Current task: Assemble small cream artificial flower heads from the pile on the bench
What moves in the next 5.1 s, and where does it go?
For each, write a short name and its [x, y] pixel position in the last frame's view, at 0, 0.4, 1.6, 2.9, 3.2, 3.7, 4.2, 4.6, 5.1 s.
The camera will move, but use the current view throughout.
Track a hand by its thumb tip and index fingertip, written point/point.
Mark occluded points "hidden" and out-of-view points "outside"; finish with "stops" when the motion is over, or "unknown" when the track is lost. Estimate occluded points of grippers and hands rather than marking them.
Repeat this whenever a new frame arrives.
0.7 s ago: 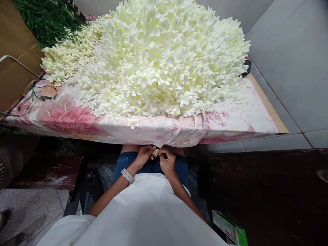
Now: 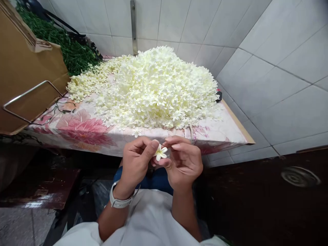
small cream artificial flower head: [161, 152] [164, 160] [162, 157] [166, 158] [168, 158] [169, 157] [171, 161] [164, 157] [164, 156]
left hand: [158, 141]/[155, 155] [162, 150]/[158, 164] [158, 148]/[156, 160] [161, 150]/[157, 155] [164, 153]/[159, 158] [168, 157]/[167, 149] [171, 163]/[173, 153] [164, 159]/[165, 151] [165, 161]/[169, 157]
right hand: [162, 162]/[175, 149] [164, 165]/[179, 163] [158, 166]/[175, 156] [153, 168]/[180, 157] [165, 167]/[179, 158] [170, 162]/[172, 156] [175, 165]/[172, 161] [169, 158]/[167, 156] [167, 158]/[166, 157]

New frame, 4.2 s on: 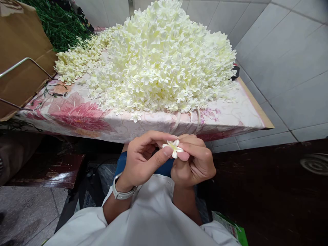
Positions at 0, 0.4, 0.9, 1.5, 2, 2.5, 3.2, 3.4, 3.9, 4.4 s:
small cream artificial flower head: [174, 148] [165, 143] [165, 143] [167, 146] [176, 153] [170, 141] [167, 141] [166, 139] [166, 141] [171, 152]
left hand: [173, 151]/[176, 139] [164, 146]/[166, 136] [166, 148]/[171, 144] [167, 149]/[173, 138] [170, 155]/[182, 148] [166, 145]/[169, 137] [165, 145]/[164, 143] [164, 144]/[163, 141] [165, 148]/[167, 141] [168, 154]/[172, 154]
right hand: [178, 153]/[175, 148] [171, 145]/[168, 142] [169, 145]/[167, 143] [173, 147]/[171, 145] [176, 151]/[176, 154] [170, 147]/[170, 145] [168, 143]/[168, 135] [165, 145]/[163, 144] [167, 148]/[161, 151] [168, 150]/[165, 157]

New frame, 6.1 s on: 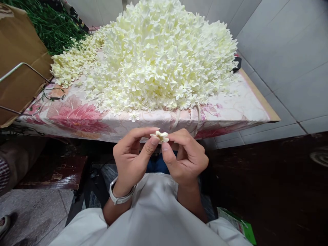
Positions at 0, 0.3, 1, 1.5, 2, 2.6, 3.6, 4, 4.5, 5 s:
small cream artificial flower head: [161, 137] [161, 139] [155, 144] [160, 144] [160, 147] [164, 152] [154, 140] [165, 139] [168, 142] [171, 103]
left hand: [158, 140]/[157, 131] [156, 141]/[155, 138] [149, 140]/[151, 142] [152, 141]/[157, 144] [155, 142]/[157, 148] [168, 150]/[159, 145] [154, 138]/[153, 133] [164, 142]/[166, 136] [169, 150]/[169, 133] [163, 112]/[173, 91]
right hand: [162, 145]/[162, 140] [158, 146]/[159, 147] [154, 147]/[152, 145] [163, 144]/[160, 144] [163, 146]/[160, 149] [162, 153]/[164, 157] [159, 147]/[158, 138] [166, 139]/[166, 141] [170, 139]/[168, 141] [176, 102]/[170, 104]

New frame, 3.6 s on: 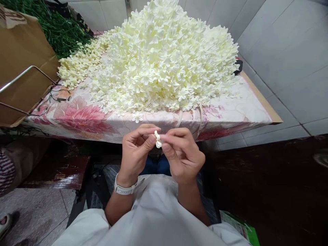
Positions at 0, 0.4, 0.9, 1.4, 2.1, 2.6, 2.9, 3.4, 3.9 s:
small cream artificial flower head: [158, 140] [168, 139] [171, 142] [176, 104] outside [148, 11] [150, 9] [146, 15] [136, 14]
left hand: [158, 138]/[157, 133] [167, 142]/[170, 136] [172, 150]/[172, 133] [168, 112]/[179, 92] outside [149, 13]/[146, 9] [147, 10]/[143, 9] [149, 19]/[147, 8] [146, 19]/[142, 19]
right hand: [162, 146]/[162, 137] [169, 139]/[170, 140] [173, 139]/[172, 140] [180, 103]/[175, 105] [151, 0]/[153, 11] [151, 10]/[156, 32] [155, 7]/[159, 26] [152, 12]/[155, 28] [144, 4]/[150, 17]

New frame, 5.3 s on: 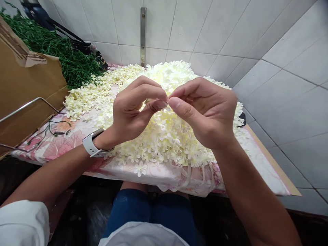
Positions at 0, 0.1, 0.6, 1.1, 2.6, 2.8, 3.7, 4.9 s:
small cream artificial flower head: [160, 103] [160, 102] [156, 101] hidden [171, 88] [177, 88] [181, 86] [174, 90]
left hand: [170, 105]/[166, 103] [170, 105]/[166, 103] [168, 105]/[163, 102] [164, 95]/[157, 92] [180, 102]/[189, 59] [180, 109]/[199, 67] [176, 94]/[168, 95] [173, 89]/[168, 93]
right hand: [169, 102]/[172, 105] [170, 102]/[174, 105] [174, 93]/[177, 102] [185, 82]/[186, 92] [174, 94]/[172, 89] [181, 91]/[174, 92] [176, 94]/[192, 88] [176, 92]/[189, 89]

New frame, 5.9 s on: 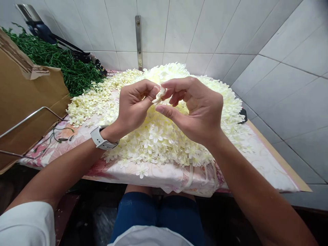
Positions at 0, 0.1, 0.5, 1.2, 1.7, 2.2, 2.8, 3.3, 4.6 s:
small cream artificial flower head: [160, 94] [162, 95] [161, 97] [162, 99] [171, 94] [179, 89] [167, 91] [171, 96] [167, 91]
left hand: [163, 91]/[160, 98] [165, 91]/[160, 99] [159, 92]/[160, 94] [159, 85]/[160, 93] [151, 72]/[145, 75] [165, 91]/[161, 77] [171, 93]/[161, 89] [177, 103]/[165, 100] [172, 96]/[166, 101]
right hand: [155, 110]/[161, 91] [154, 109]/[161, 92] [155, 105]/[165, 101] [157, 106]/[167, 106] [165, 99]/[177, 97] [169, 92]/[177, 91] [166, 100]/[168, 90] [170, 94]/[175, 99] [168, 95]/[167, 92]

